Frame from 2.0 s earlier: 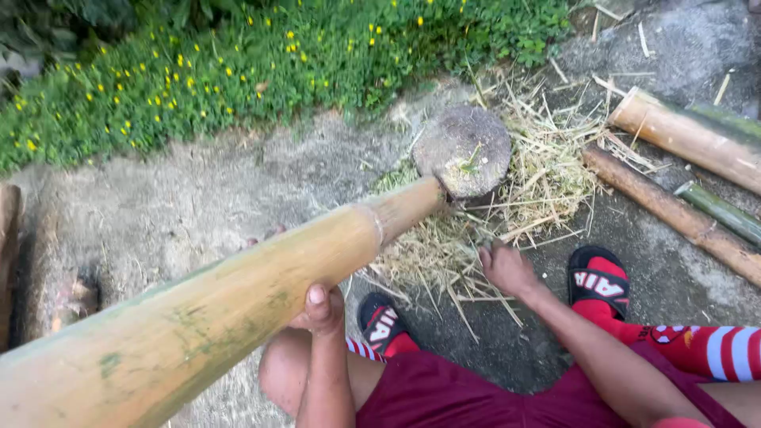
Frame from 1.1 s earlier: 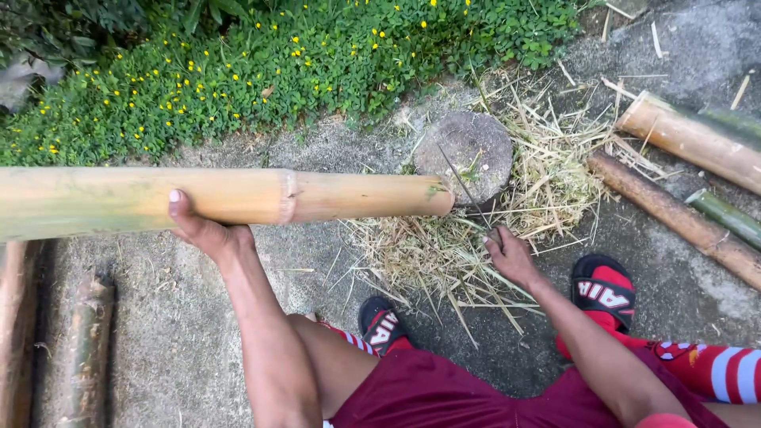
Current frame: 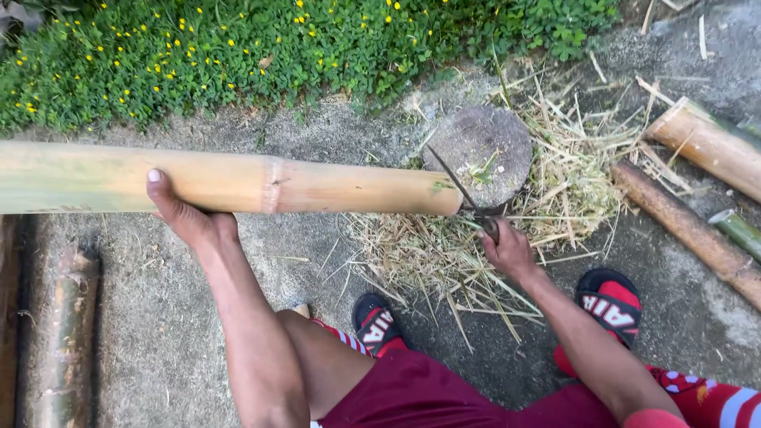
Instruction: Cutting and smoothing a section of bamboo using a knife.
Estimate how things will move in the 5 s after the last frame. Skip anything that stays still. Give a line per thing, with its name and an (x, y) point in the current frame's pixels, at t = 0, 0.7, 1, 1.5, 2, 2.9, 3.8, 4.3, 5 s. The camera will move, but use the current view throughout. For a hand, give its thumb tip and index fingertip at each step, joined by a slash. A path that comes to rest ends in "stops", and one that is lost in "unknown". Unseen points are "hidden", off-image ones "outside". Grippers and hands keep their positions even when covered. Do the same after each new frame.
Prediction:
long pale bamboo section: (220, 183) (223, 188) (225, 187) (228, 186) (227, 185) (229, 188) (238, 211) (247, 223) (259, 233)
large knife with wooden handle: (464, 194) (468, 191) (466, 194) (473, 185) (466, 191) (467, 180) (480, 195) (482, 185) (490, 207)
left hand: (156, 179)/(156, 167) (156, 183)/(144, 175) (155, 184)/(139, 178) (157, 183)/(140, 180) (160, 180)/(136, 182) (157, 184)/(134, 190) (167, 218)/(126, 222) (188, 236)/(146, 232) (208, 251)/(165, 235)
right hand: (483, 230)/(490, 231) (483, 229)/(489, 232) (482, 233)/(488, 232) (488, 227)/(493, 228) (486, 229)/(492, 236) (483, 226)/(487, 235) (493, 229)/(504, 233) (497, 230)/(509, 231) (499, 236)/(508, 244)

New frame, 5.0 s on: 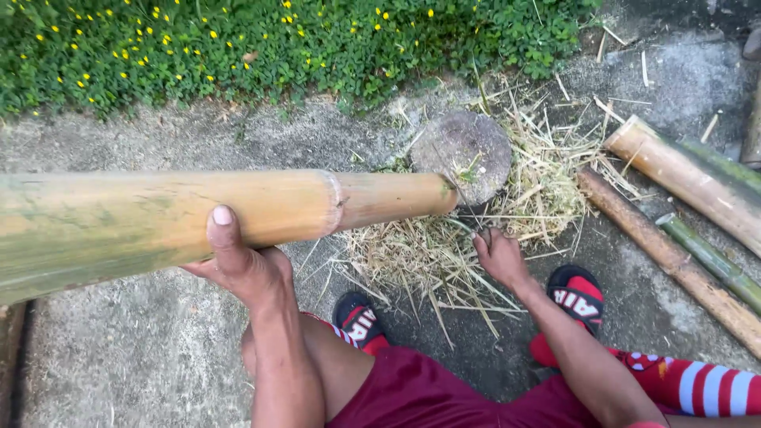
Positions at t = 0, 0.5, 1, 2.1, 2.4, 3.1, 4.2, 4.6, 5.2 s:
long pale bamboo section: (268, 207) (275, 209) (281, 207) (282, 214) (279, 214) (284, 212) (290, 225) stops
large knife with wooden handle: (470, 208) (464, 183) (468, 182) (469, 203) (462, 200) (455, 198) (459, 226) (467, 205) (470, 220)
left hand: (221, 218)/(161, 205) (233, 222)/(172, 207) (243, 221)/(181, 206) (241, 230)/(183, 212) (240, 233)/(183, 209) (248, 226)/(180, 222) (255, 245)/(195, 226) (253, 243)/(185, 232) (254, 241)/(185, 235)
right hand: (478, 235)/(486, 243) (475, 227)/(484, 231) (480, 227)/(484, 234) (477, 232)/(482, 241) (474, 233)/(481, 245) (469, 237)/(476, 249) (475, 251)/(474, 255) (482, 244)/(489, 251) (483, 246)/(483, 256)

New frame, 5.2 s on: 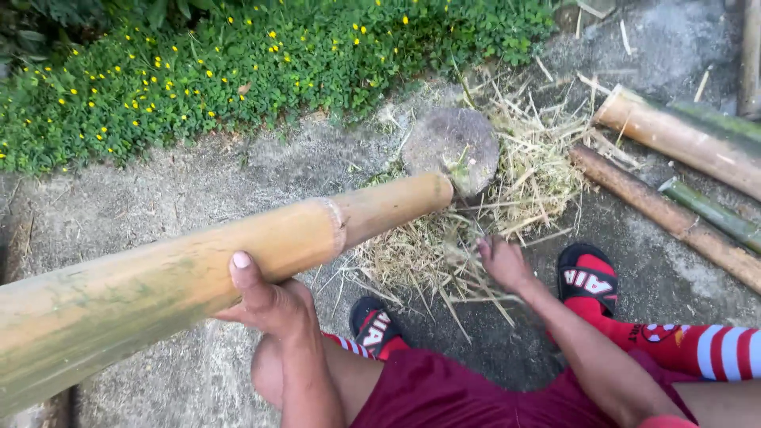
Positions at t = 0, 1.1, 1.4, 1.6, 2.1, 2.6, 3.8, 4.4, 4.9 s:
long pale bamboo section: (276, 244) (278, 242) (274, 243) (275, 248) (289, 245) (290, 251) (281, 257) (251, 262) (276, 304)
large knife with wooden handle: (466, 216) (476, 220) (476, 207) (444, 217) (463, 215) (433, 219) (438, 232) (471, 204) (469, 202)
left hand: (242, 262)/(186, 266) (246, 253)/(184, 273) (238, 263)/(185, 267) (238, 270)/(184, 266) (256, 273)/(195, 264) (262, 282)/(214, 256) (253, 279)/(200, 271) (204, 279)/(173, 285) (237, 314)/(249, 300)
right hand: (483, 240)/(485, 249) (491, 243)/(494, 257) (491, 236)/(489, 253) (469, 247)/(479, 258) (482, 241)/(488, 251) (465, 255)/(475, 256) (471, 266)/(480, 246) (489, 239)/(486, 251) (480, 243)/(477, 246)

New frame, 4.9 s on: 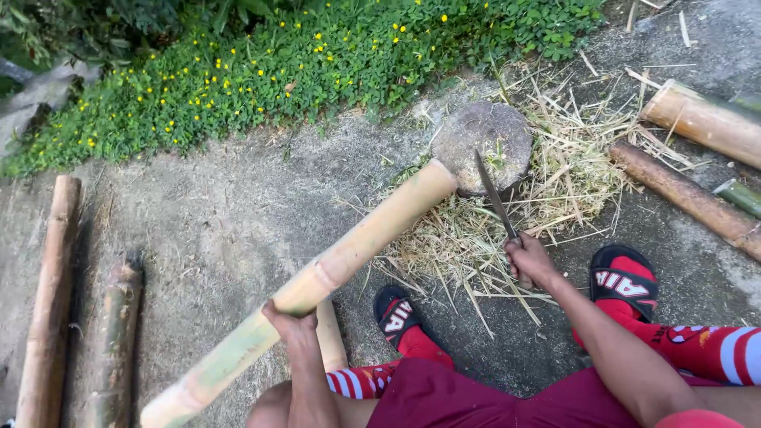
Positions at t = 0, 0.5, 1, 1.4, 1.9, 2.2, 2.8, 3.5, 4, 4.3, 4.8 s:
long pale bamboo section: (303, 292) (311, 263) (340, 248) (338, 239) (341, 255) stops
large knife with wooden handle: (497, 203) (506, 201) (510, 206) (510, 213) (487, 187) (465, 182) (463, 191) (474, 184) (475, 192) (473, 191) (477, 180)
left hand: (267, 299)/(279, 287) (268, 270)/(279, 259) (347, 267)/(326, 254) (397, 236)/(378, 201) (393, 240)/(383, 204) (392, 242)/(380, 208) (394, 239)/(381, 213) (390, 238)/(382, 213) (393, 240)/(381, 213) (395, 243)/(382, 213) (390, 240)/(381, 213)
right hand: (506, 245)/(503, 248) (515, 247)/(513, 242) (512, 240)/(513, 230) (519, 248)/(520, 236) (510, 216)/(512, 206) (499, 201)/(507, 201) (501, 185)/(505, 181) (519, 173)/(523, 172) (517, 181)/(525, 176) (518, 175)/(525, 176) (516, 174)/(520, 171)

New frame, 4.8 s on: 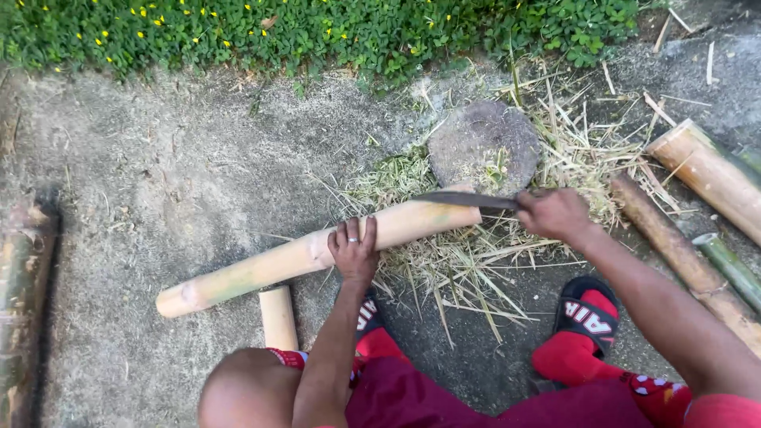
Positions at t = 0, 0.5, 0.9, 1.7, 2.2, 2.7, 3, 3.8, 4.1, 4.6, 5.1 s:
long pale bamboo section: (314, 252) (312, 252) (313, 251) (312, 251) (314, 253) (340, 241) (344, 251) (349, 246) stops
large knife with wooden handle: (482, 201) (526, 165) (474, 200) (479, 198) (495, 207) (581, 222) (575, 235) (550, 267) (551, 286) (549, 285) (544, 289)
left hand: (374, 245)/(371, 217) (374, 246)/(369, 214) (371, 250)/(371, 210) (378, 245)/(371, 210) (378, 247)/(373, 212) (417, 243)/(404, 204) (425, 246)/(408, 201) (430, 240)/(424, 193) stops
right hand: (526, 207)/(530, 202) (552, 191)/(553, 193) (494, 237)/(490, 242) (496, 243)/(494, 252) (508, 244)/(503, 245) (575, 223)/(568, 221) (576, 220)/(575, 216) (538, 231)/(541, 223) (529, 227)/(538, 215) (530, 222)/(535, 217) (526, 227)/(532, 216)

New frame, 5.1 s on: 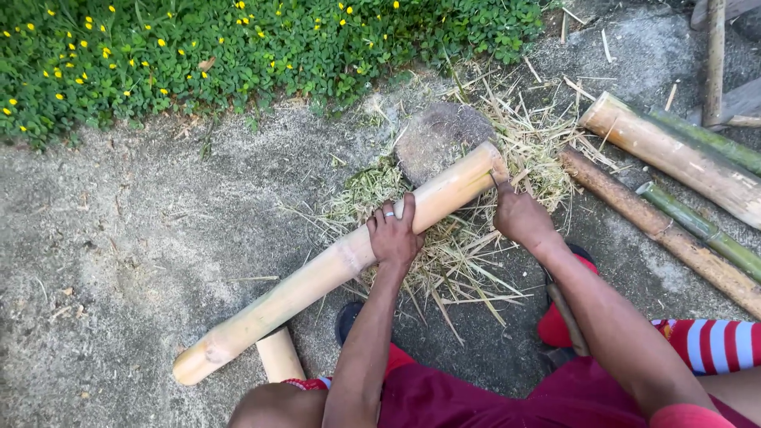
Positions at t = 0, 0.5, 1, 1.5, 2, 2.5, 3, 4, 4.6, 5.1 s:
large knife with wooden handle: (537, 256) (535, 256) (533, 258) (531, 256) (535, 261) (529, 264) (541, 258) (529, 265) (526, 261) (518, 263)
right hand: (508, 203)/(509, 193) (509, 197)/(510, 191) (505, 204)/(505, 192) (505, 202)/(499, 183) (507, 204)/(506, 193) (502, 203)/(501, 198) (512, 201)/(511, 189) (507, 211)/(505, 194) (502, 212)/(506, 197) (496, 218)/(501, 199)

